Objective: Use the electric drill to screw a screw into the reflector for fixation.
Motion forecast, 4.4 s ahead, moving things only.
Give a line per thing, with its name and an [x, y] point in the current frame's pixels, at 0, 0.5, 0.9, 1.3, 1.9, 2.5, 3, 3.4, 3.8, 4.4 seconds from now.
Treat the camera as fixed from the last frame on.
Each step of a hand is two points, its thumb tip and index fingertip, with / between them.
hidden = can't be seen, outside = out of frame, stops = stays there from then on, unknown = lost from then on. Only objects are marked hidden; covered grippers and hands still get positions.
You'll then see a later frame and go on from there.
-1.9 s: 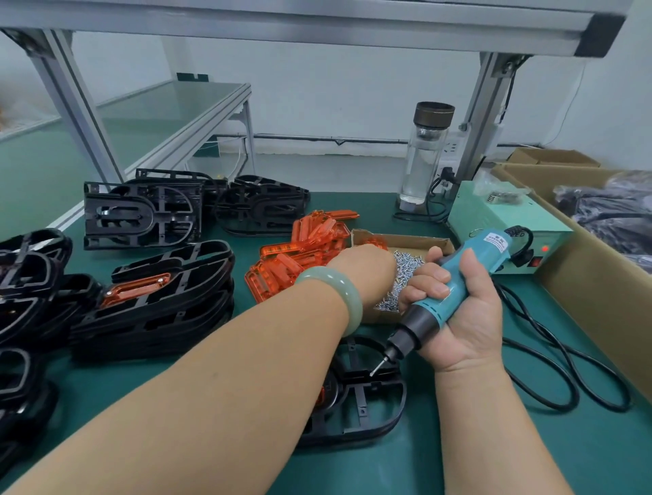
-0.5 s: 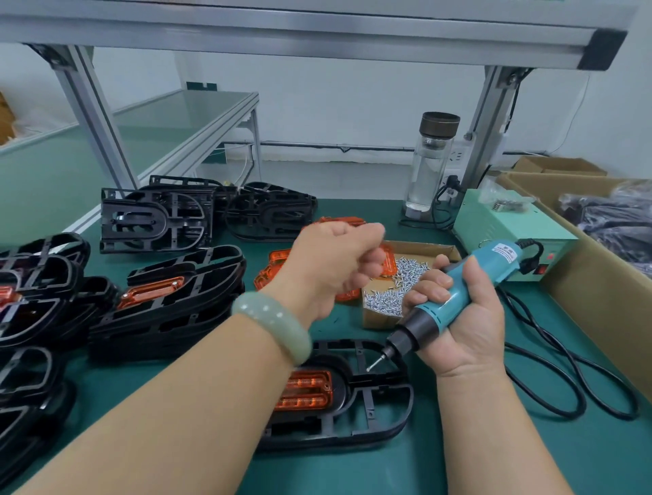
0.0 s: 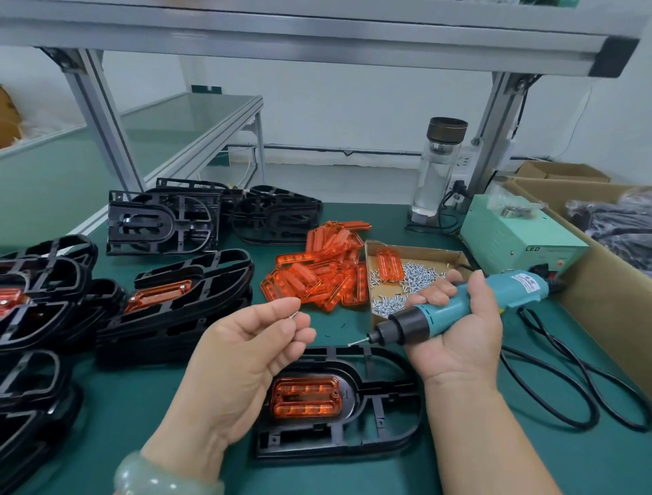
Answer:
teal electric screwdriver: [464, 306] [450, 311] [448, 312] [452, 310] [455, 308] [457, 308] [459, 306] [457, 307] [459, 308] [466, 300]
small silver screw: [293, 315] [302, 322] [309, 328] [316, 333] [321, 334] [325, 333] [325, 333] [328, 332] [326, 330] [336, 339]
left hand: [291, 328]/[302, 308] [293, 319]/[296, 315] [306, 329]/[320, 333] [313, 335]/[327, 334] [316, 334]/[328, 334] [320, 333]/[329, 337] [321, 327]/[330, 343] [324, 332]/[331, 328] [319, 333]/[328, 324] [313, 347]/[313, 335]
right hand: [470, 266]/[454, 274] [458, 267]/[447, 280] [457, 268]/[449, 281] [461, 265]/[448, 279] [460, 266]/[450, 278] [462, 264]/[451, 279] [459, 262]/[450, 279] [459, 265]/[450, 278] [462, 265]/[452, 279] [470, 258]/[464, 269]

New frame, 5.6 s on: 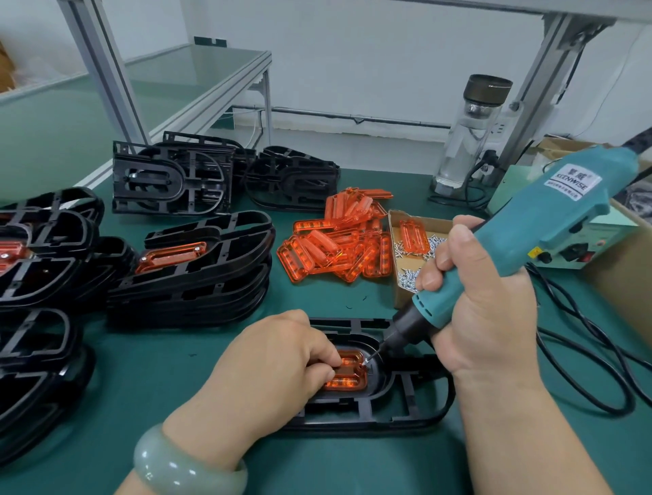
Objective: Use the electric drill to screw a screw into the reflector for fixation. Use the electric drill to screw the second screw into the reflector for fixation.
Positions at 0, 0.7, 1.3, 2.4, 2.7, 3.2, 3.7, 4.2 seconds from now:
teal electric screwdriver: [504, 243] [511, 224] [469, 203] [478, 212] [488, 221] [508, 214] [494, 259] [514, 270]
black pedal with orange reflector: [359, 377] [360, 377] [359, 377] [358, 377] [360, 377] [360, 378] [364, 378] [372, 378]
small silver screw: [368, 358] [364, 364] stops
left hand: [339, 364]/[349, 355] [347, 365]/[352, 353] [350, 358]/[360, 347] [350, 354]/[358, 347] [351, 356]/[359, 344] [352, 357]/[358, 344] [354, 352]/[360, 345] [404, 251]/[423, 238]
right hand: [450, 231]/[455, 227] [426, 237]/[432, 221] [384, 242]/[384, 221] [383, 252]/[392, 229] [407, 248]/[405, 223] [408, 240]/[413, 211] [494, 228]/[473, 226] [524, 230]/[501, 227]

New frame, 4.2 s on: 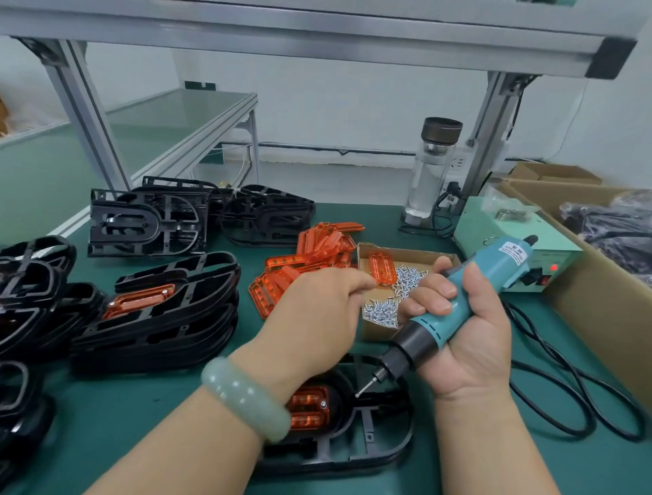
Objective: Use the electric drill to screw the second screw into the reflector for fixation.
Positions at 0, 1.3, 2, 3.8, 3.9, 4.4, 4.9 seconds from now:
left hand: [360, 287]/[379, 273] [391, 278]/[402, 278] [343, 288]/[354, 275] [310, 354]/[327, 354] [310, 354]/[327, 356] [310, 351]/[327, 348] [310, 347]/[329, 342]
right hand: [464, 263]/[444, 261] [461, 263]/[443, 263] [449, 264]/[435, 265] [461, 269]/[450, 282] [463, 267]/[452, 276] [458, 263]/[451, 276] [459, 263]/[458, 271]

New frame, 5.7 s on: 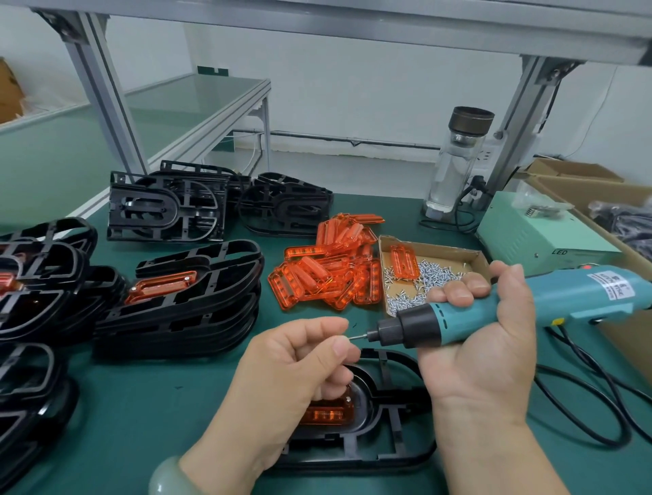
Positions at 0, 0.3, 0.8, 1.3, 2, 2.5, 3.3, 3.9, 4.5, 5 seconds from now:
teal electric screwdriver: [509, 304] [507, 304] [522, 303] [490, 291] [468, 284] [465, 281] [453, 255] [453, 261] [449, 263] [447, 267]
black pedal with orange reflector: [349, 412] [349, 412] [349, 412] [372, 413] [368, 417] stops
small silver screw: [348, 400] [348, 400] [348, 400] [383, 399] [387, 402] stops
small silver screw: [349, 339] [346, 339] [350, 338] [338, 376] [331, 401] [326, 405] [319, 413] stops
left hand: [347, 347]/[354, 324] [344, 343]/[352, 342] [307, 370]/[308, 365] [338, 429]/[337, 376] [344, 427]/[344, 377] [342, 427]/[343, 377] [347, 427]/[346, 386] [349, 427]/[349, 380] [356, 424]/[350, 377] [356, 424]/[345, 382]
right hand: [507, 264]/[498, 273] [494, 264]/[487, 275] [509, 261]/[503, 274] [456, 257]/[462, 272] [418, 269]/[425, 275] [409, 270]/[417, 272] [359, 295]/[360, 265] [371, 291]/[374, 263] [372, 293]/[371, 264] [365, 299]/[364, 273]

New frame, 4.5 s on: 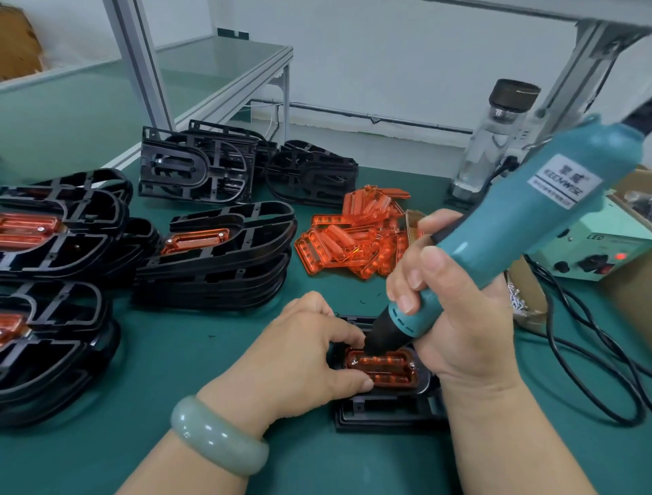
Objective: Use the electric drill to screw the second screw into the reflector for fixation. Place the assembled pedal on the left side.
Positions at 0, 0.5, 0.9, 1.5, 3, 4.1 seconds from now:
teal electric screwdriver: [504, 225] [502, 228] [496, 223] [495, 228] [516, 233] [556, 266]
black pedal with orange reflector: [396, 376] [395, 376] [396, 376] [398, 377] [396, 376] [353, 351]
left hand: [381, 381]/[376, 339] [381, 382]/[370, 343] [380, 380]/[369, 338] [382, 378]/[371, 339] [380, 380]/[365, 346] [348, 334]/[350, 303]
right hand: [418, 251]/[417, 224] [411, 257]/[412, 232] [412, 254]/[414, 237] [407, 254]/[416, 240] [441, 240]/[422, 223] [563, 231]/[537, 227]

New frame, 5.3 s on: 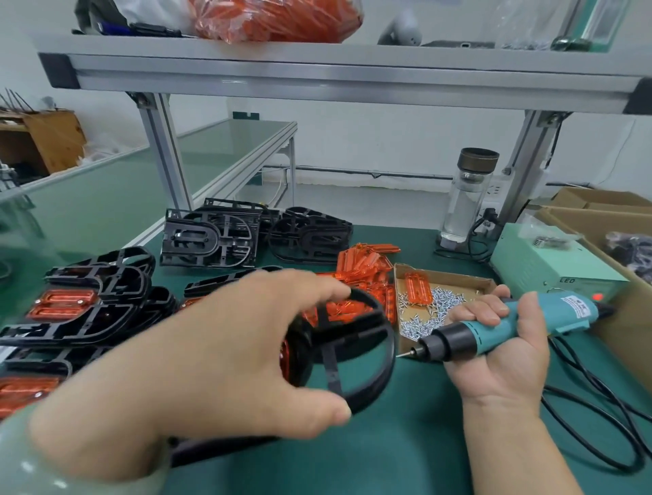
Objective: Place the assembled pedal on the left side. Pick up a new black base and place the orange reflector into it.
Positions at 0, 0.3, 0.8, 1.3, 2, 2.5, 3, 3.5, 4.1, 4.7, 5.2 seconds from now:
teal electric screwdriver: [506, 326] [498, 328] [495, 325] [490, 325] [496, 323] [485, 313] [485, 320] [481, 323] [483, 324] [487, 325] [492, 321]
black pedal with orange reflector: [301, 357] [239, 271] [223, 288] [213, 292] [219, 288] stops
empty black pedal base: [311, 240] [311, 240] [311, 240] [311, 240] [311, 240] [313, 232] [302, 244] [318, 243] [379, 240] [385, 324] [366, 395]
left hand: [355, 360]/[363, 297] [284, 295]/[305, 214] [266, 296]/[283, 232] [244, 304]/[271, 241] [377, 250]/[368, 249] [331, 265]/[326, 260] [320, 266]/[317, 263] [314, 266]/[312, 259] [375, 270]/[385, 249] [371, 339]/[362, 346] [339, 355]/[368, 329]
right hand: [524, 287]/[504, 291] [513, 287]/[495, 292] [507, 287]/[489, 292] [500, 286]/[482, 291] [504, 286]/[487, 290] [505, 283]/[480, 283] [490, 287]/[474, 288] [481, 285]/[470, 291] [477, 283]/[474, 295] [470, 288]/[469, 301] [468, 290]/[470, 303]

